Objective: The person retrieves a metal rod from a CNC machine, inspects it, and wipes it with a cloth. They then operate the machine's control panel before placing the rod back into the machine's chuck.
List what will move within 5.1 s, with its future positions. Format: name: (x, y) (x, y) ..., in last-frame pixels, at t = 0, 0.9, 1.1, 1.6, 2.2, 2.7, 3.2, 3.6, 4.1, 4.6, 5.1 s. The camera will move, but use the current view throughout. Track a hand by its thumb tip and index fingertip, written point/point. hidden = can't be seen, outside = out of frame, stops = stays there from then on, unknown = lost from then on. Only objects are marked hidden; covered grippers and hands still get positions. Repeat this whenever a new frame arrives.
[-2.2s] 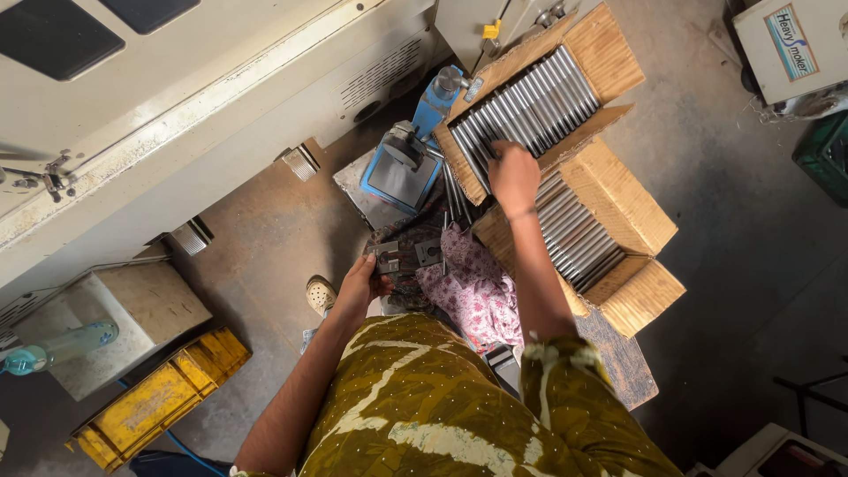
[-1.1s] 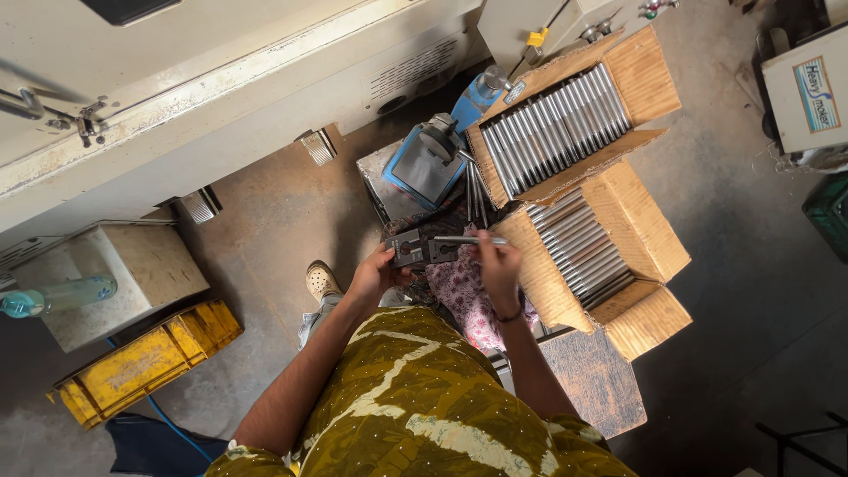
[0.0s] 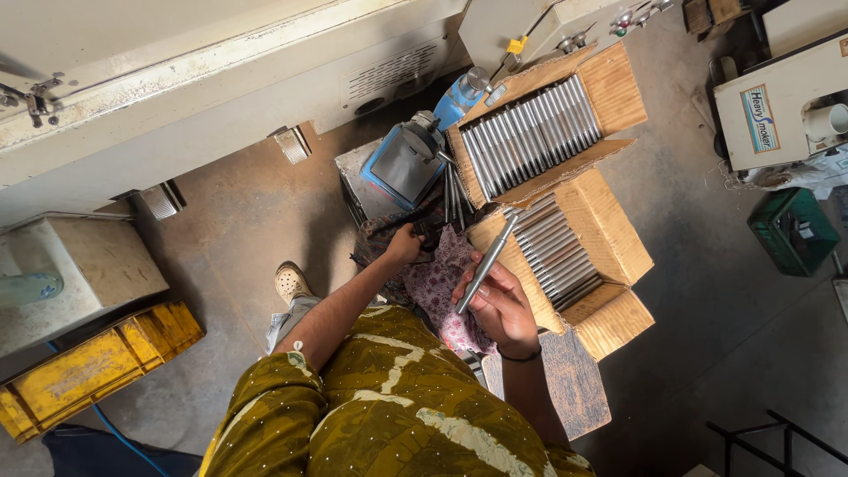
shiny steel rod: (486, 264) (475, 234) (493, 241) (477, 264) (418, 257) (414, 275) (446, 306) (524, 344) (524, 342) (524, 326) (500, 302)
dark metal snap gauge: (424, 233) (424, 232) (423, 236) (419, 247) (381, 249) (391, 272) (430, 302) (402, 268) hidden hidden hidden
gray notched metal gauge plate: (422, 251) (422, 251) (422, 251) (422, 251) (422, 251) (422, 251) (422, 251) (422, 251) (422, 251) (403, 248) (385, 249)
left hand: (430, 230)/(428, 227) (435, 227)/(424, 225) (438, 219)/(428, 224) (404, 253)/(417, 250) (370, 245)/(386, 251) (387, 252)/(389, 266) (432, 287)/(433, 295) (421, 255)/(425, 265) (424, 229)/(398, 221) (396, 244)/(372, 238) (384, 239)/(373, 239)
right hand: (482, 287)/(473, 255) (478, 242)/(467, 228) (494, 248)/(484, 239) (491, 268)/(475, 258) (435, 264)/(421, 250) (417, 278)/(411, 279) (451, 305)/(430, 305) (512, 330)/(498, 351) (520, 338)/(508, 362) (520, 322)/(507, 345) (493, 302)/(484, 320)

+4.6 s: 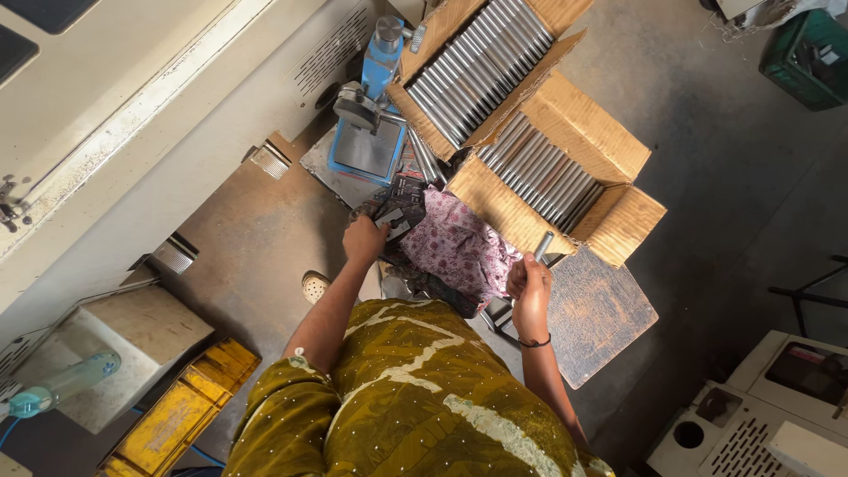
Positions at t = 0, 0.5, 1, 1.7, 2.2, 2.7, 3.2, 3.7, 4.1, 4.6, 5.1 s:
shiny steel rod: (537, 257) (505, 242) (405, 240) (386, 253) (392, 259) (393, 266) (410, 235) (392, 230) (366, 214) (342, 224) (366, 225)
gray notched metal gauge plate: (394, 223) (378, 229) (364, 244) (354, 257) (357, 278) (362, 275) (345, 245) (361, 242) (342, 249) (322, 241) (356, 235)
left hand: (392, 220)/(368, 222) (379, 219)/(369, 222) (371, 233)/(384, 238) (371, 237)/(384, 243) (375, 247)/(389, 255) (377, 246)/(392, 252) (359, 216)/(375, 227) (367, 218)/(380, 226) (345, 222)/(356, 231) (320, 224)/(335, 226) (354, 217)/(360, 222)
right hand: (531, 254)/(526, 281) (498, 244)/(496, 264) (407, 253)/(404, 239) (395, 260)/(399, 265) (402, 266)/(401, 273) (405, 272)/(397, 277) (420, 244)/(412, 248) (396, 235)/(394, 237) (376, 214)/(375, 225) (356, 222)/(356, 225) (377, 224)/(372, 231)

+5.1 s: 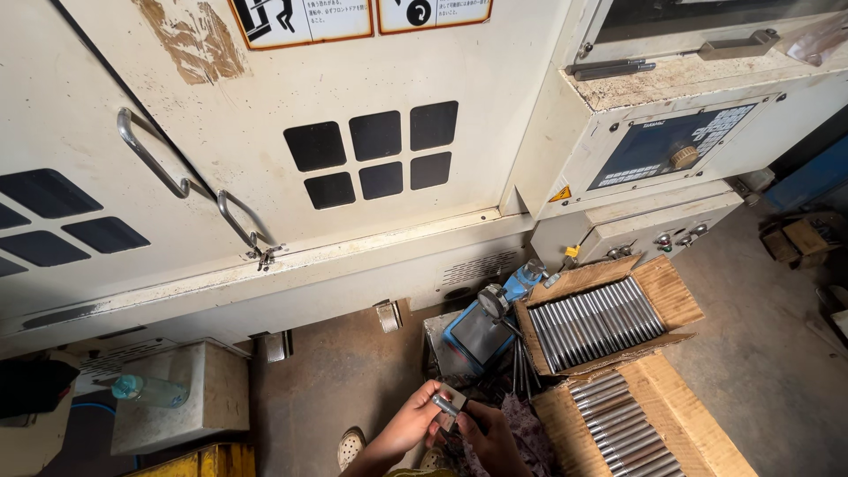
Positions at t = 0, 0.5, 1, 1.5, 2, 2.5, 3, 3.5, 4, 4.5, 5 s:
shiny steel rod: (450, 409) (459, 415) (472, 409) (467, 408) (472, 414) (531, 447) (443, 382) (222, 421) outside outside outside
gray notched metal gauge plate: (449, 404) (459, 412) (472, 406) (471, 407) (449, 407) (475, 415) hidden hidden hidden hidden hidden
left hand: (446, 396)/(448, 403) (451, 405)/(458, 407) (468, 394)/(473, 403) (464, 396)/(468, 400) (442, 380)/(455, 388) (471, 413)/(471, 406) (461, 389)/(468, 389) (215, 429)/(227, 410) outside outside outside
right hand: (461, 413)/(452, 418) (473, 428)/(459, 417) (482, 414)/(468, 411) (478, 412)/(470, 418) (487, 424)/(485, 429) (540, 460)/(542, 462) (453, 393)/(444, 398) (244, 419)/(235, 435) outside outside outside

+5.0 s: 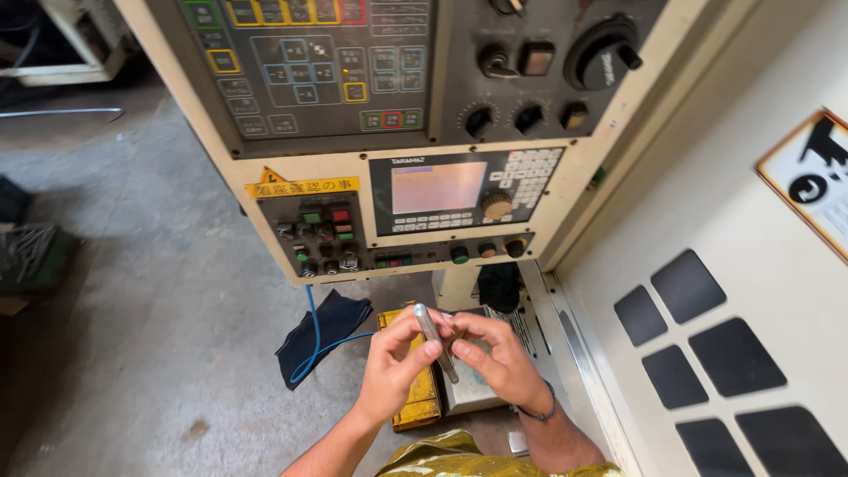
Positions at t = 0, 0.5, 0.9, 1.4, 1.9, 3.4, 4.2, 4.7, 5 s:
shiny steel rod: (436, 343) (443, 280) (481, 204) (502, 45) (487, 51) (476, 86) (486, 101) (466, 103) (456, 114)
left hand: (437, 347)/(442, 342) (448, 283)/(450, 273) (483, 191)/(494, 185) (503, 0)/(517, 14) (486, 5)/(502, 19) (468, 42)/(496, 53) (477, 61)/(502, 68) (460, 64)/(486, 70) (443, 73)/(474, 81)
right hand: (457, 347)/(445, 337) (480, 274)/(479, 267) (548, 198)/(536, 191) outside outside outside outside outside outside

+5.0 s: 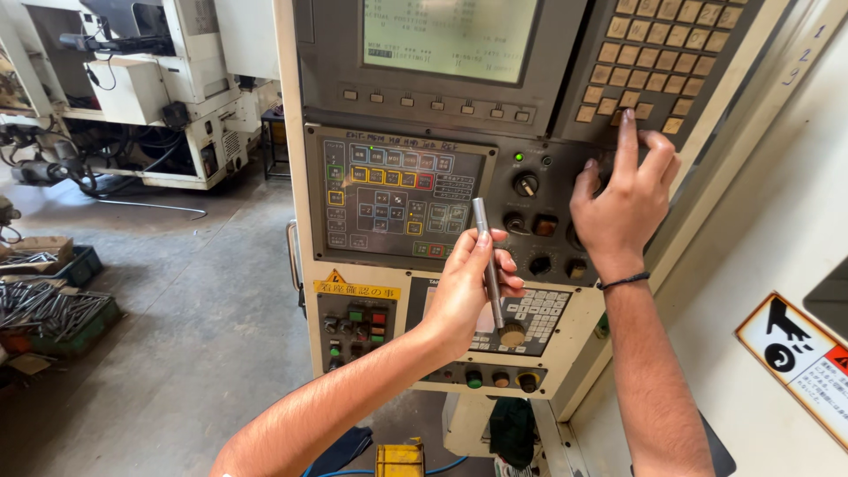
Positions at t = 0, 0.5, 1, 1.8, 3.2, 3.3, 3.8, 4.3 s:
shiny steel rod: (489, 262) (490, 269) (496, 275) (495, 279) (497, 302) (495, 303) (498, 308) (484, 285)
left hand: (483, 233)/(505, 241) (484, 240)/(507, 247) (492, 246)/(514, 253) (488, 249)/(511, 257) (494, 272)/(518, 281) (493, 273)/(516, 281) (495, 280)/(518, 288) (479, 259)/(500, 262)
right hand: (594, 166)/(627, 118) (594, 164)/(625, 116) (593, 168)/(618, 124) (598, 165)/(620, 136) (710, 120)/(708, 53) (716, 116)/(706, 44) (730, 103)/(715, 34) (586, 149)/(573, 96)

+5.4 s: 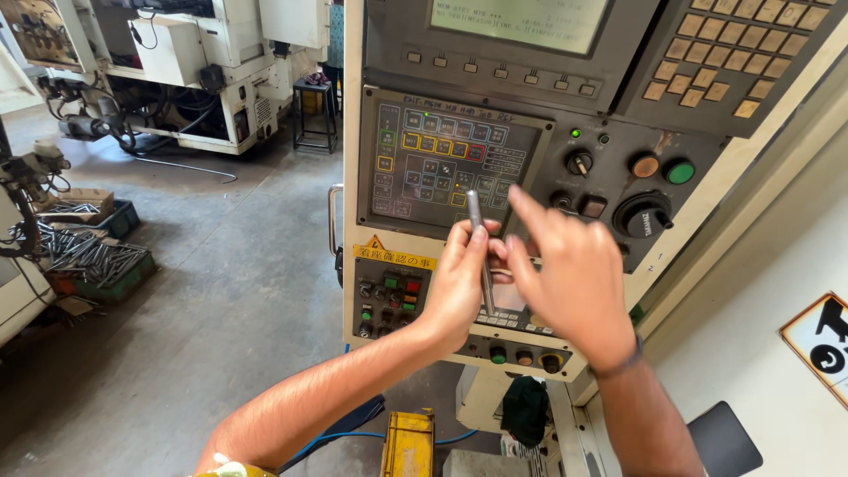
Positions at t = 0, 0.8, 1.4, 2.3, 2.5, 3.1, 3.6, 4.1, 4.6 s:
shiny steel rod: (482, 253) (547, 359) outside outside outside outside outside hidden hidden
left hand: (480, 230)/(497, 230) (546, 385)/(542, 366) outside outside outside outside outside outside outside
right hand: (513, 239)/(516, 189) (534, 401)/(538, 362) outside outside outside outside unknown

